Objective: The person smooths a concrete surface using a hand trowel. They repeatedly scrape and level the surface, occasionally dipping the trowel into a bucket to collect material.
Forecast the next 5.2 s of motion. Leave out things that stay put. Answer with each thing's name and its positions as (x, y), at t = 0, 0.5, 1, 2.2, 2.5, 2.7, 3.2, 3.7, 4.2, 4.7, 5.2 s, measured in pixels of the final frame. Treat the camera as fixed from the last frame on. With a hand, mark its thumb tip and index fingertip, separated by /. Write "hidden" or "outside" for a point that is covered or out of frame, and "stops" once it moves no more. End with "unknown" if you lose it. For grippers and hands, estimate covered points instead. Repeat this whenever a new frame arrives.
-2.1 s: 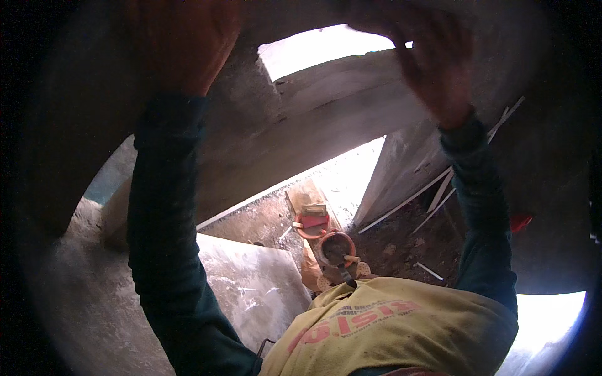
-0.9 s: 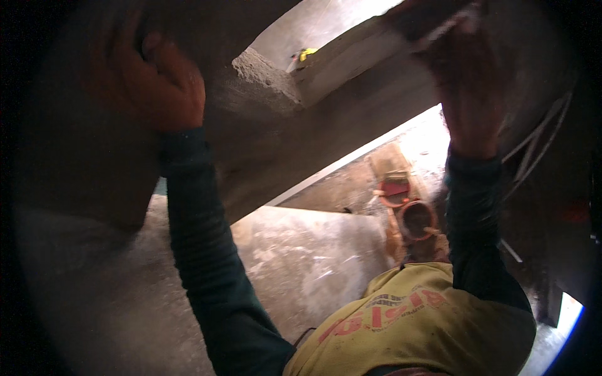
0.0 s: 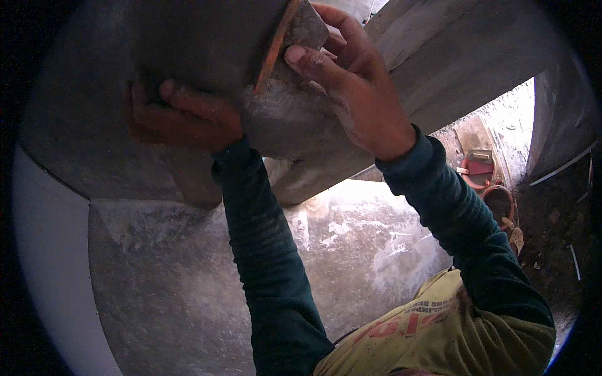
small wooden hand trowel (float): (293, 39) (342, 7) outside outside (387, 58) (500, 66) (547, 165) (548, 183) hidden outside outside
left hand: (166, 87)/(140, 79) (166, 91)/(138, 83) (167, 94)/(145, 83) (170, 96)/(153, 84) (178, 93)/(159, 85) (175, 92)/(159, 83) (172, 101)/(154, 86) (408, 221)/(411, 207) (480, 250)/(482, 244) (467, 261)/(468, 260) (458, 260)/(459, 260)
right hand: (298, 40)/(295, 10) (364, 14)/outside outside (355, 4)/outside (405, 90)/(383, 56) (518, 89)/(496, 55) (561, 173)/(553, 159) (560, 193)/(557, 176) unknown

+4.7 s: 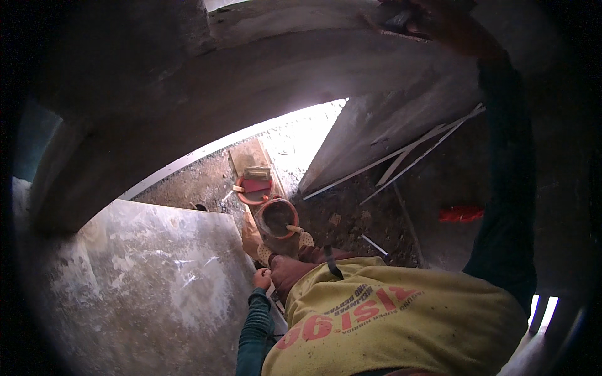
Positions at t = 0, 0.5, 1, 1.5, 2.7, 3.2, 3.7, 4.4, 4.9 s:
small wooden hand trowel (float): (403, 21) (380, 17) (394, 11) (399, 9) (267, 30) (278, 18) (266, 28) (319, 12) (371, 18)
left hand: (268, 270)/(267, 270) (257, 273)/(257, 273) (258, 271)/(259, 271) (258, 267)/(260, 268) (255, 266)/(257, 267) (256, 274)/(259, 275) (254, 272)/(257, 274) stops
right hand: (406, 22)/(388, 6) (386, 11)/outside (398, 10)/outside (383, 16)/outside (286, 22)/outside outside (277, 18)/outside (333, 4)/outside (375, 25)/(375, 7)

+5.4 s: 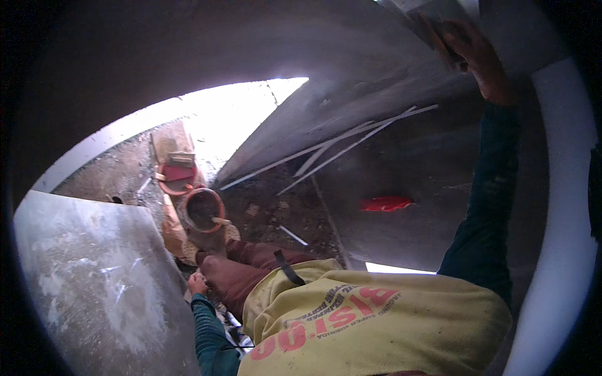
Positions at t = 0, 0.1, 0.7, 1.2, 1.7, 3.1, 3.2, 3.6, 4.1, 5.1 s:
small wooden hand trowel (float): (438, 36) (440, 35) (435, 20) (447, 42) (435, 27) (447, 35) (444, 39) (434, 27) (422, 26) (372, 155)
left hand: (198, 272)/(201, 273) (200, 270)/(203, 271) (192, 269)/(193, 270) (194, 274)/(195, 274) (193, 274)/(193, 274) (190, 269)/(192, 269) (191, 269)/(192, 269) (190, 272)/(192, 272) (189, 274)/(191, 273) (204, 223)/(203, 217)
right hand: (440, 30)/(442, 21) (439, 28)/(440, 20) (432, 4)/outside (451, 37)/(453, 31) (440, 3)/outside (457, 28)/(456, 22) (463, 43)/(453, 29) (447, 21)/(435, 12) (422, 1)/outside (389, 163)/(384, 144)

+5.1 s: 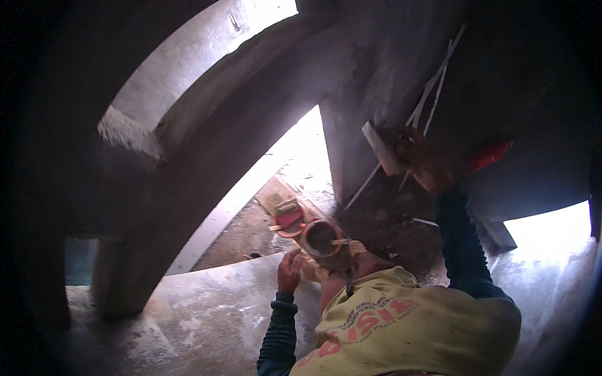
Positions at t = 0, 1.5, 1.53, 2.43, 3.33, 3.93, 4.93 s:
small wooden hand trowel (float): (386, 148) (288, 29) (289, 30) (282, 26) (292, 25) (299, 25) (298, 23)
left hand: (299, 256)/(300, 251) (297, 23)/(285, 5) (298, 22)/(286, 4) (288, 20)/(279, 3) (296, 22)/(290, 2) (304, 22)/outside (302, 21)/(297, 1)
right hand: (403, 147)/(396, 127) (382, 241)/(383, 242) (383, 240)/(384, 241) (385, 235)/(385, 237) stops

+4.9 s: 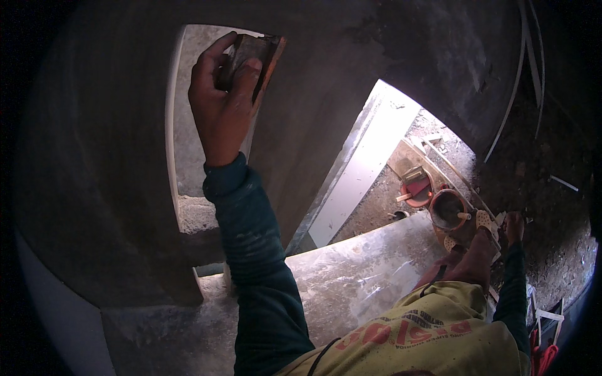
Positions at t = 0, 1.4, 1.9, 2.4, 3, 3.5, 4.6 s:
small wooden hand trowel (float): (258, 64) (252, 78) (251, 90) (250, 108) (397, 210) (413, 206) outside
left hand: (256, 63)/(236, 42) (251, 77)/(229, 54) (247, 84)/(231, 64) (246, 109)/(229, 86) (379, 215)/(370, 160) (368, 204)/(385, 172) (414, 261)/(414, 257)
right hand: (509, 212)/(509, 215) (509, 214)/(509, 216) (510, 216)/(510, 217) (510, 215)/(509, 217) (447, 189)/(440, 174) (427, 207)/(420, 176) outside

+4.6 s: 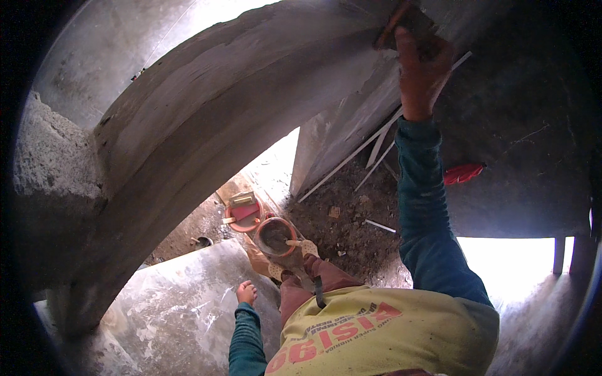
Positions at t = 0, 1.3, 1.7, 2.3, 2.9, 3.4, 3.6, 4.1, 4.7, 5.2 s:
small wooden hand trowel (float): (406, 26) (415, 17) (408, 15) (427, 4) (452, 22) (407, 33) (399, 36) (400, 35) (311, 43) (289, 31)
left hand: (252, 286)/(250, 281) (258, 285)/(256, 280) (258, 294)/(255, 289) (256, 291)/(253, 286) (254, 291)/(252, 286) (250, 295)/(247, 289) (251, 294)/(248, 289) (249, 294)/(246, 288) (252, 290)/(250, 284) (255, 298)/(253, 293)
right hand: (400, 35)/(420, 38) (425, 31)/(434, 6) (416, 31)/(415, 7) (434, 11)/(442, 2) (442, 36)/(477, 24) (403, 40)/(415, 38) (393, 45)/(411, 41) (396, 44)/(404, 41) (325, 44)/outside (273, 32)/(261, 0)

